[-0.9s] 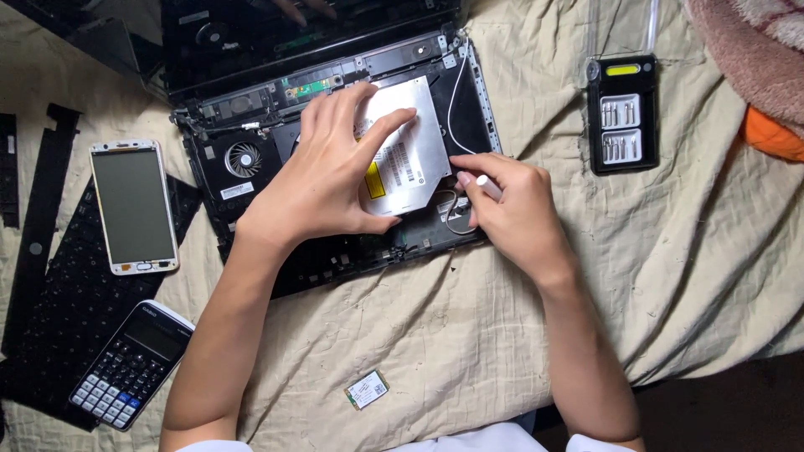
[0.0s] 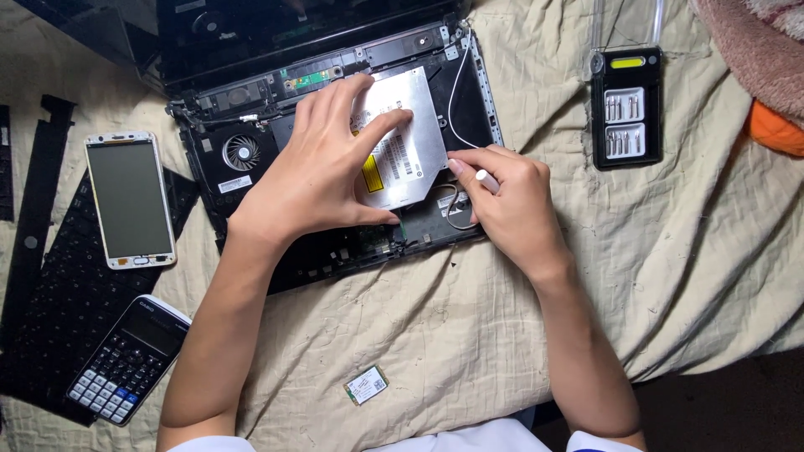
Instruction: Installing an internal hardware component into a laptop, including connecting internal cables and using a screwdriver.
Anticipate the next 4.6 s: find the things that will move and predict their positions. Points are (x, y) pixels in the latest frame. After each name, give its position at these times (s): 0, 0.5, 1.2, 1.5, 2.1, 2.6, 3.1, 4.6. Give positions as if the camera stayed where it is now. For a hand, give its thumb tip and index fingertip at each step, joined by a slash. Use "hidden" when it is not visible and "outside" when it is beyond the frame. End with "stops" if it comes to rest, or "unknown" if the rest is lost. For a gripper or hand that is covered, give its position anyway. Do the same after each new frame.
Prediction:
small silver screwdriver: (487, 182) (486, 181) (481, 185) (480, 188) (469, 192) (467, 194) (472, 191) (446, 205)
left hand: (397, 226)/(405, 114) (395, 223)/(405, 112) (397, 222)/(411, 107) (399, 221)/(409, 112) (447, 193)/(409, 122) (445, 191)/(436, 97) (411, 180)/(414, 99) (376, 210)/(372, 135)
right hand: (453, 163)/(446, 159) (454, 164)/(446, 159) (462, 167)/(449, 151) (460, 170)/(446, 140) (472, 189)/(444, 138) (463, 185)/(440, 140) (459, 191)/(438, 145) (471, 174)/(417, 155)

